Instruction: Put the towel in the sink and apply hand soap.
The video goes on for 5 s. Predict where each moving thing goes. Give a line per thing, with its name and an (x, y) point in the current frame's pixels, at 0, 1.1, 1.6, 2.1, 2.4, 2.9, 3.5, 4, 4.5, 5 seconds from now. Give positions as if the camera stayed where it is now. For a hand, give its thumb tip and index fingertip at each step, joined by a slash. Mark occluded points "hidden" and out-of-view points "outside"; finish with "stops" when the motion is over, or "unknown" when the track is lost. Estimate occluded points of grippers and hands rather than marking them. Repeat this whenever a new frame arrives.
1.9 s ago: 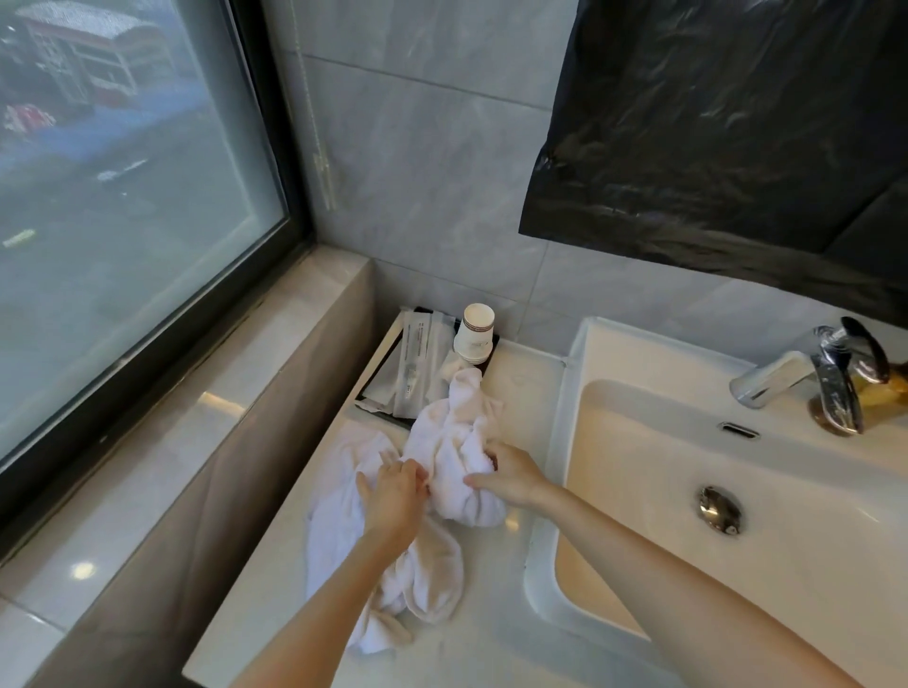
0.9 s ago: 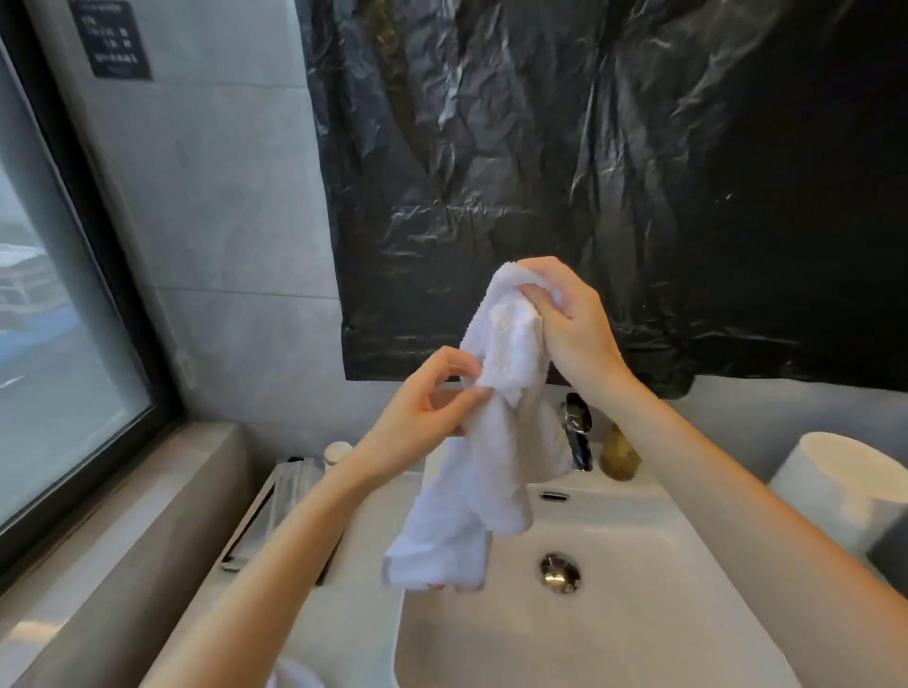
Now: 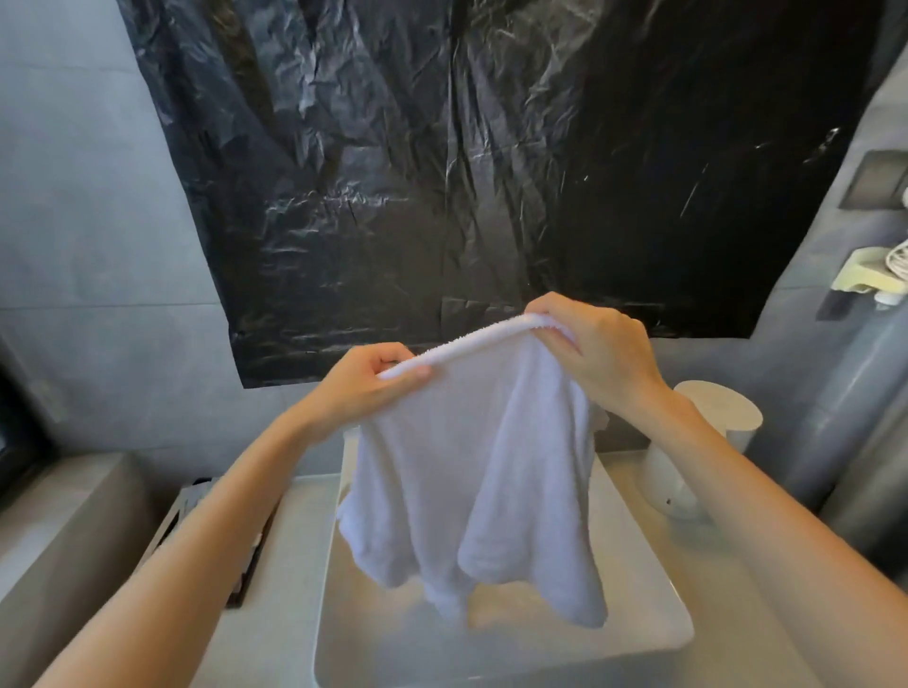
white hand towel: (475, 461) (472, 548) (476, 566) (479, 569) (479, 569) (477, 571) (449, 584) (452, 583) (459, 593) (456, 591)
amber soap pump bottle: (528, 414) (528, 414) (528, 414) (528, 414) (528, 418) (530, 483) (489, 561) (491, 563) stops
left hand: (431, 369)/(418, 383) (418, 475)/(405, 495) (417, 508)/(417, 492) (439, 536)/(424, 512) (435, 550)/(422, 520) (434, 552)/(422, 527) (420, 553)/(422, 544) (446, 528)/(449, 528) (463, 533)/(471, 524) (460, 528)/(466, 521)
right hand: (532, 322)/(526, 317) (541, 490)/(560, 497) (538, 508)/(534, 491) (528, 401)/(541, 363) (526, 398)/(530, 376) (536, 457)/(522, 442) (479, 544)/(479, 513) (474, 491)/(463, 510) (485, 493)/(469, 513) (484, 495)/(469, 516)

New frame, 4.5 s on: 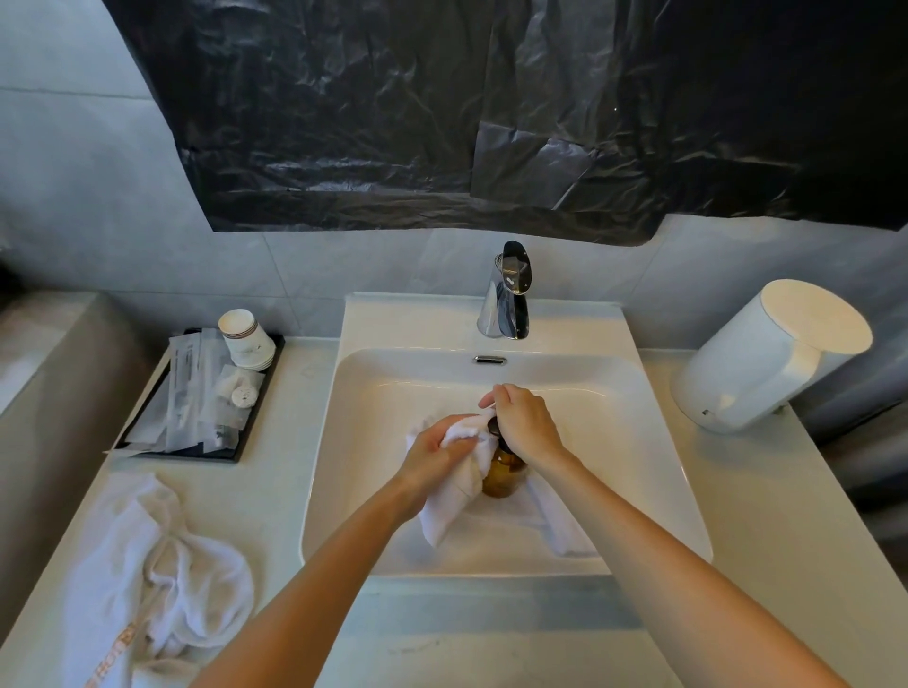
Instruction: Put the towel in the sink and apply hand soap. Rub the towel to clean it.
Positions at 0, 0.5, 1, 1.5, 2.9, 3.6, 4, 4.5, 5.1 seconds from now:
white hand towel: (461, 489) (458, 489) (449, 479) (447, 476) (482, 456) (480, 462) (458, 471) (452, 455) (453, 488)
amber soap pump bottle: (502, 467) (501, 466) (499, 464) (498, 465) (578, 294) (570, 299) stops
left hand: (472, 433)/(483, 423) (470, 428)/(478, 419) (425, 413)/(436, 410) (423, 406)/(430, 403) (446, 394)/(455, 368) (452, 409)/(449, 374) (453, 412)/(453, 397) (426, 379)/(415, 399) (429, 353)/(433, 372)
right hand: (504, 389)/(482, 408) (502, 392)/(481, 411) (503, 389)/(481, 409) (499, 379)/(500, 415) (583, 250)/(596, 239) (566, 332)/(575, 333) (466, 383)/(449, 400) (470, 375)/(476, 395) (452, 374)/(452, 410)

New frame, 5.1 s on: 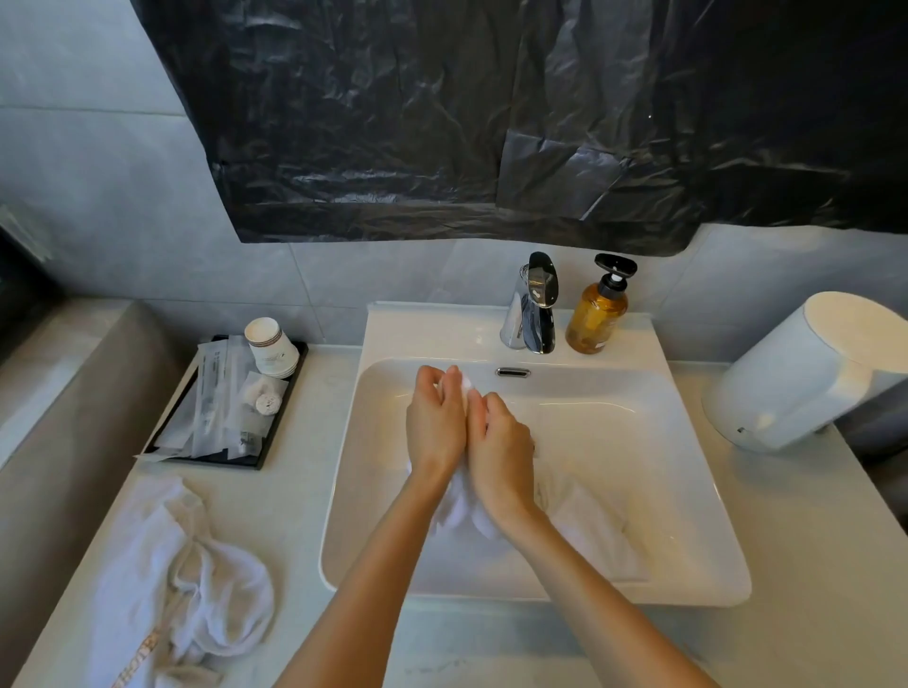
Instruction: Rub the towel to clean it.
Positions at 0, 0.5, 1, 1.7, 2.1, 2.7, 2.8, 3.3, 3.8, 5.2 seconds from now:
white hand towel: (475, 508) (495, 507) (472, 498) (490, 502) (496, 500) (495, 501) (492, 503) (482, 498) (494, 506) (479, 504)
left hand: (451, 367)/(455, 386) (481, 379)/(482, 401) (451, 360)/(460, 383) (469, 366)/(483, 393) (475, 364)/(488, 392) (473, 363)/(482, 395) (477, 363)/(486, 392) (466, 348)/(476, 381) (482, 359)/(492, 387) (457, 338)/(470, 370)
right hand: (475, 389)/(474, 427) (496, 369)/(488, 398) (471, 377)/(469, 417) (486, 367)/(487, 405) (496, 354)/(492, 391) (490, 357)/(487, 395) (496, 356)/(488, 390) (488, 370)/(482, 407) (502, 356)/(491, 391) (473, 363)/(471, 391)

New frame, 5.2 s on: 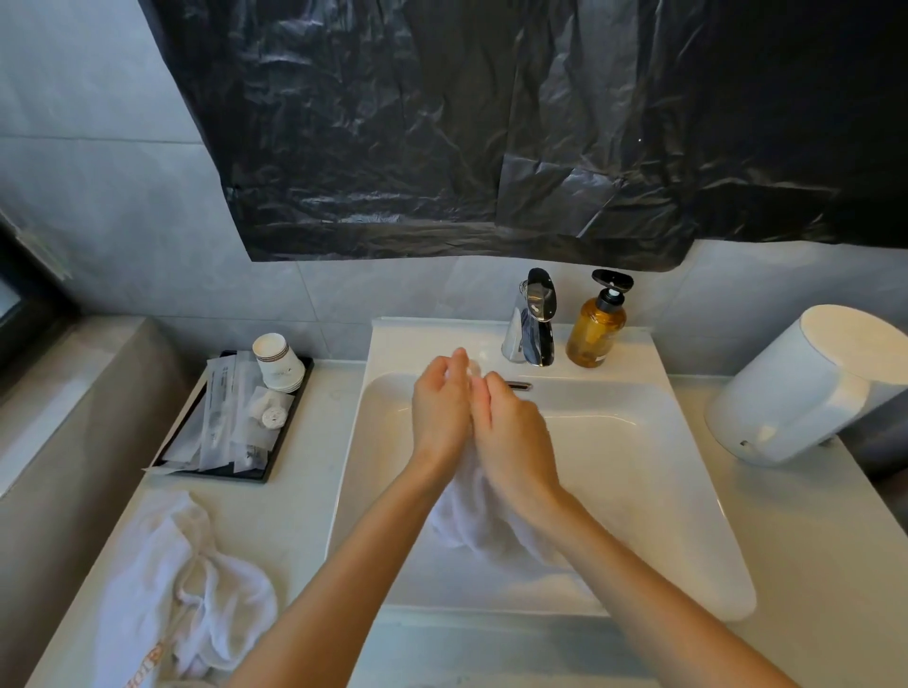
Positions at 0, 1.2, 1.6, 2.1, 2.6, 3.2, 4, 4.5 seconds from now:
white hand towel: (480, 514) (475, 511) (503, 509) (488, 515) (515, 508) (499, 510) (503, 444) (478, 498)
left hand: (458, 350)/(471, 381) (455, 347)/(466, 380) (473, 357)/(486, 391) (465, 349)/(475, 388) (483, 357)/(501, 388) (478, 356)/(492, 390) (446, 347)/(440, 382) (449, 330)/(475, 366)
right hand: (473, 374)/(471, 403) (469, 372)/(471, 405) (491, 352)/(487, 383) (485, 364)/(481, 397) (502, 337)/(495, 368) (494, 354)/(487, 386) (539, 315)/(555, 357) (470, 349)/(456, 381)

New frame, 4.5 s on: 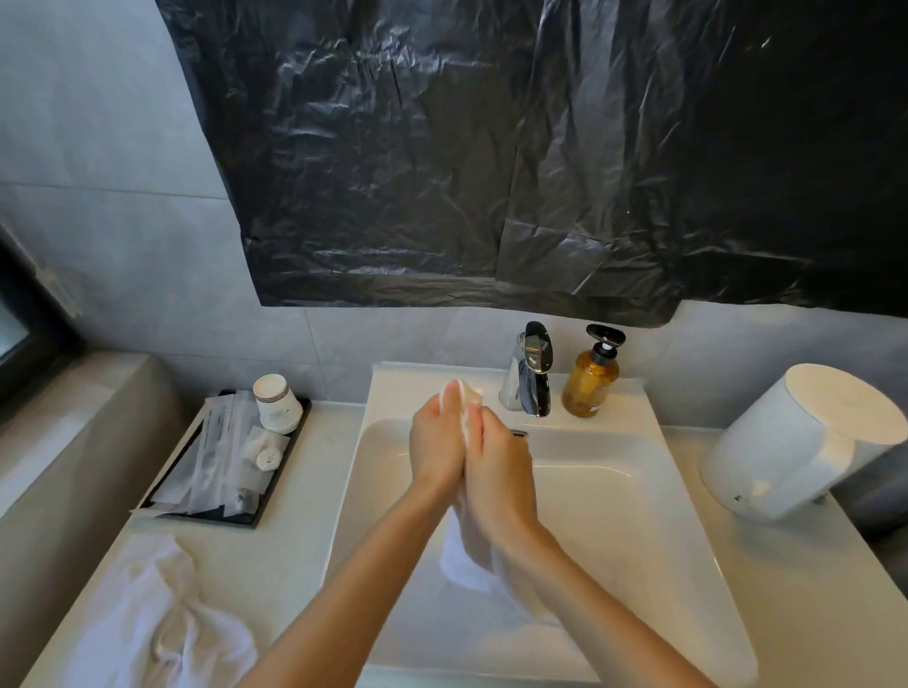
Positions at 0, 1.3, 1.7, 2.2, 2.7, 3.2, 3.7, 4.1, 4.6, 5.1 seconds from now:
white hand towel: (475, 550) (464, 547) (488, 534) (464, 545) (492, 546) (480, 548) (493, 553) (478, 564) (492, 503) (507, 554)
left hand: (450, 380)/(475, 416) (433, 382)/(458, 413) (463, 384)/(483, 426) (446, 378)/(461, 412) (473, 402)/(495, 437) (462, 391)/(480, 424) (481, 392)/(497, 417) (464, 396)/(476, 420) (442, 395)/(438, 436) (481, 393)/(508, 431)
right hand: (471, 399)/(456, 430) (451, 383)/(438, 411) (495, 360)/(482, 401) (459, 382)/(445, 418) (503, 368)/(488, 404) (479, 382)/(463, 415) (502, 379)/(487, 416) (475, 400)/(459, 436) (528, 366)/(542, 404) (508, 369)/(490, 402)

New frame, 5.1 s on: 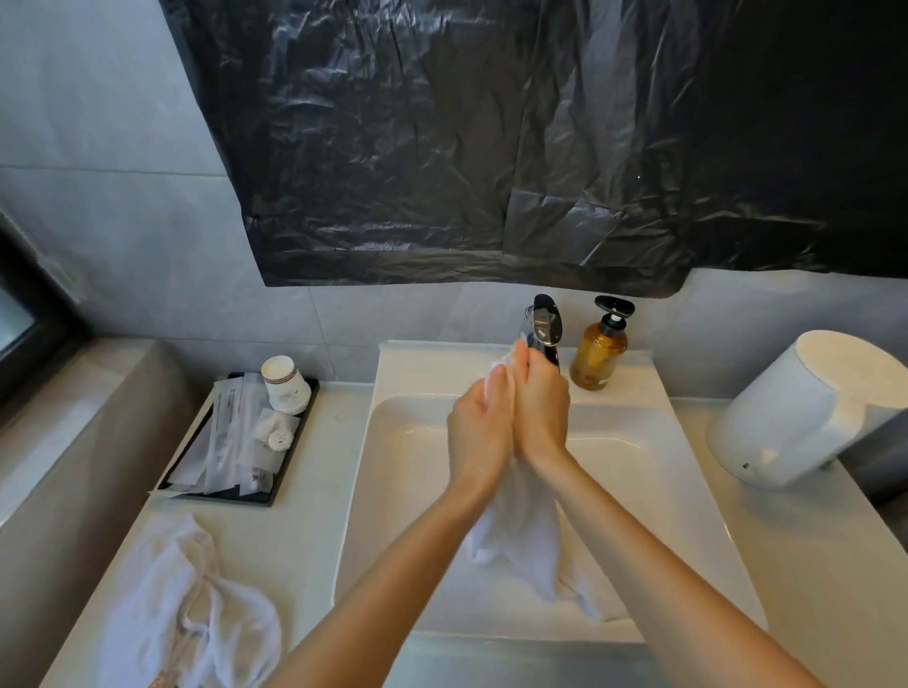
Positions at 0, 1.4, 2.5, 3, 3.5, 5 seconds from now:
white hand towel: (522, 522) (495, 532) (520, 524) (498, 530) (522, 527) (498, 532)
left hand: (493, 366)/(520, 403) (473, 368)/(491, 400) (497, 369)/(521, 397) (478, 364)/(495, 387) (493, 363)/(515, 406) (480, 357)/(495, 396)
right hand: (518, 342)/(501, 375) (486, 376)/(473, 409) (528, 339)/(512, 376) (489, 369)/(475, 404) (529, 342)/(509, 376) (510, 367)/(495, 404)

